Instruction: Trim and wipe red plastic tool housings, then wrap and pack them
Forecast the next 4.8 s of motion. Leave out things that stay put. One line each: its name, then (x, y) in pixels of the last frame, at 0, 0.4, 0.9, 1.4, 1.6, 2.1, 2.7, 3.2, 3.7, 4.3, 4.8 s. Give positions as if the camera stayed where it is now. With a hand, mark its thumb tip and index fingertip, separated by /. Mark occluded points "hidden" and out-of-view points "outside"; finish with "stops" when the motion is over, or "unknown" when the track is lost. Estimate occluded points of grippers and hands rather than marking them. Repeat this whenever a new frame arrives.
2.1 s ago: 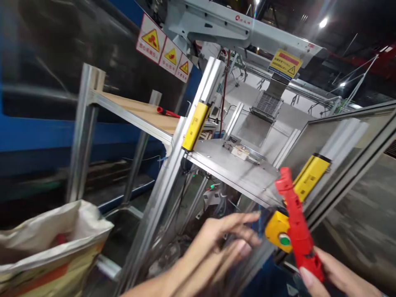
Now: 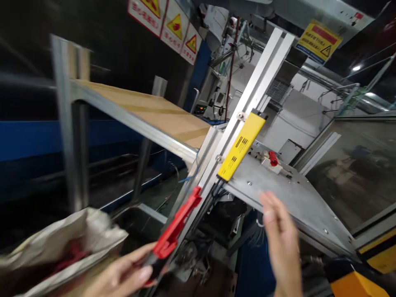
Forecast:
right hand: (269, 205)/(269, 190) outside unknown

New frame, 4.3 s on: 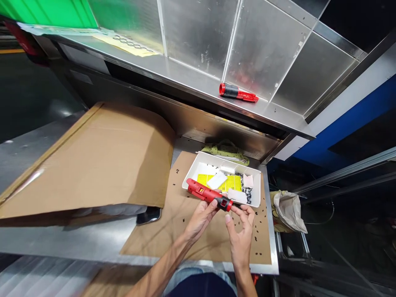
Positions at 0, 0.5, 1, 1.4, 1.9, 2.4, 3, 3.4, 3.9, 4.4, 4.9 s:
red tool housing with black grip: (209, 195) (218, 199) (219, 186) (215, 183) (233, 213) (241, 222) (243, 223) (243, 226) stops
small metal clippers: (233, 215) (233, 215) (233, 215) (241, 221) (260, 235) (252, 254) (249, 254) (262, 260) (249, 255) (261, 259) (251, 256)
left hand: (218, 199)/(222, 191) (221, 201)/(228, 199) (225, 197)/(229, 191) (216, 187)/(221, 185) (227, 210)/(237, 205) (235, 219)/(243, 209) (237, 220)/(247, 213) (236, 221)/(247, 214) (236, 220)/(246, 213) (235, 219)/(245, 212) (234, 221)/(245, 216)
right hand: (229, 214)/(231, 207) (217, 221)/(222, 210) (245, 216)/(243, 213) (230, 218)/(230, 214) (261, 246)/(270, 234) (254, 263)/(263, 256) (248, 268)/(258, 260) (261, 272)/(269, 272) (250, 268)/(259, 264) (259, 277)/(270, 271) (254, 266)/(260, 267)

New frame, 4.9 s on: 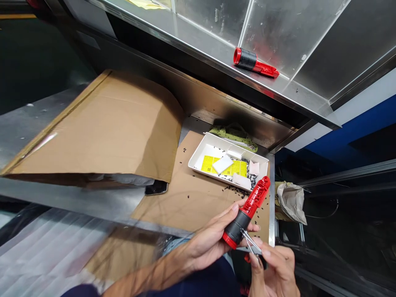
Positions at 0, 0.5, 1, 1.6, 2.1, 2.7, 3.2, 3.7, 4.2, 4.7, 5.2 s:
red tool housing with black grip: (247, 212) (247, 213) (249, 213) (251, 214) (251, 214) (253, 215) (251, 215) (251, 216) (250, 215) (245, 207) (204, 183)
small metal clippers: (251, 242) (254, 242) (265, 247) (256, 242) (259, 245) (260, 246) (258, 247) (269, 253) (258, 245) (288, 227) (227, 205)
left hand: (237, 205)/(249, 201) (238, 205)/(248, 201) (245, 206)/(253, 205) (242, 205)/(254, 205) (244, 205)/(255, 205) (247, 207)/(256, 205) (245, 207)/(255, 205) (246, 207)/(256, 204) (244, 206)/(253, 207) (239, 200)/(250, 203) (206, 184)/(207, 178)
right hand: (254, 252)/(261, 255) (254, 252)/(264, 253) (261, 260)/(273, 262) (257, 251)/(265, 254) (261, 257)/(270, 260) (261, 259)/(268, 267) (258, 255)/(265, 259) (265, 262)/(273, 268) (257, 255)/(270, 254) (286, 235)/(293, 230) (239, 201)/(238, 195)

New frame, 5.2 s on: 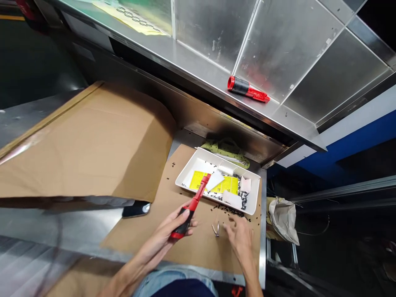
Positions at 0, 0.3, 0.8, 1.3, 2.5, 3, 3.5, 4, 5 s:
red tool housing with black grip: (191, 207) (189, 204) (219, 215) hidden (230, 226) (235, 224) (232, 227) (235, 227) (237, 235)
white wiping cloth: (232, 200) (229, 197) (236, 201) (245, 223) (251, 213) (246, 221) (261, 209) (242, 241) (250, 227)
left hand: (193, 210)/(195, 200) (188, 206)/(195, 202) (213, 209)/(221, 221) unknown
right hand: (229, 223)/(229, 216) (235, 204)/(234, 196) (245, 206)/(242, 189) (248, 231)/(246, 211) (246, 228)/(242, 213) (247, 223)/(244, 210) (255, 215)/(255, 202) (247, 225)/(245, 210) (251, 219)/(250, 209)

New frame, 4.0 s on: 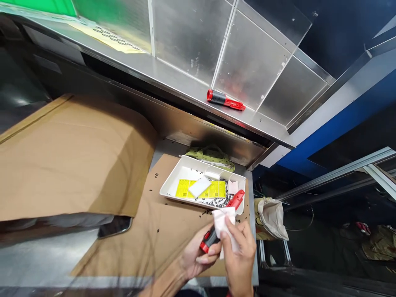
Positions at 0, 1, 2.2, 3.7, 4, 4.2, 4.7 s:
red tool housing with black grip: (222, 222) (225, 230) (230, 227) (168, 254) (155, 249) (153, 251) (157, 251)
white wiping cloth: (225, 224) (234, 216) (246, 202) (196, 231) (181, 224) (180, 231) (182, 224)
left hand: (220, 217)/(221, 235) (224, 227)/(232, 225) (230, 234)/(232, 229) (176, 243)/(182, 247) (163, 242)/(167, 245) (163, 243)/(168, 245) (164, 245)/(169, 245)
right hand: (232, 217)/(230, 204) (237, 212)/(235, 205) (246, 205)/(244, 202) (198, 239)/(196, 226) (185, 234)/(180, 225) (185, 235)/(179, 228) (186, 231)/(179, 227)

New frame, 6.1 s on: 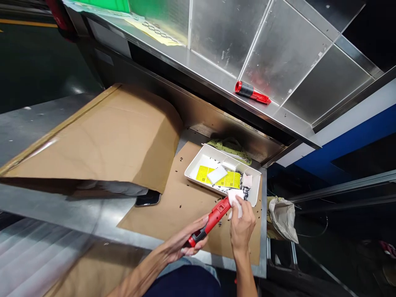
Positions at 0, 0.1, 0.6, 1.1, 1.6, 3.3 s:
red tool housing with black grip: (210, 221) (209, 226) (214, 224) (218, 220) (217, 221) (229, 272)
white wiping cloth: (235, 200) (232, 204) (238, 203) (238, 200) (246, 199) (249, 203)
left hand: (210, 217)/(217, 217) (212, 218)/(218, 216) (218, 220)/(222, 215) (224, 226)/(221, 215) (220, 222)/(223, 220) outside/(227, 273)
right hand: (237, 205)/(234, 198) (236, 204)/(233, 199) (240, 203)/(237, 200) (239, 201)/(236, 201) (247, 198)/(246, 197) (237, 267)/(235, 273)

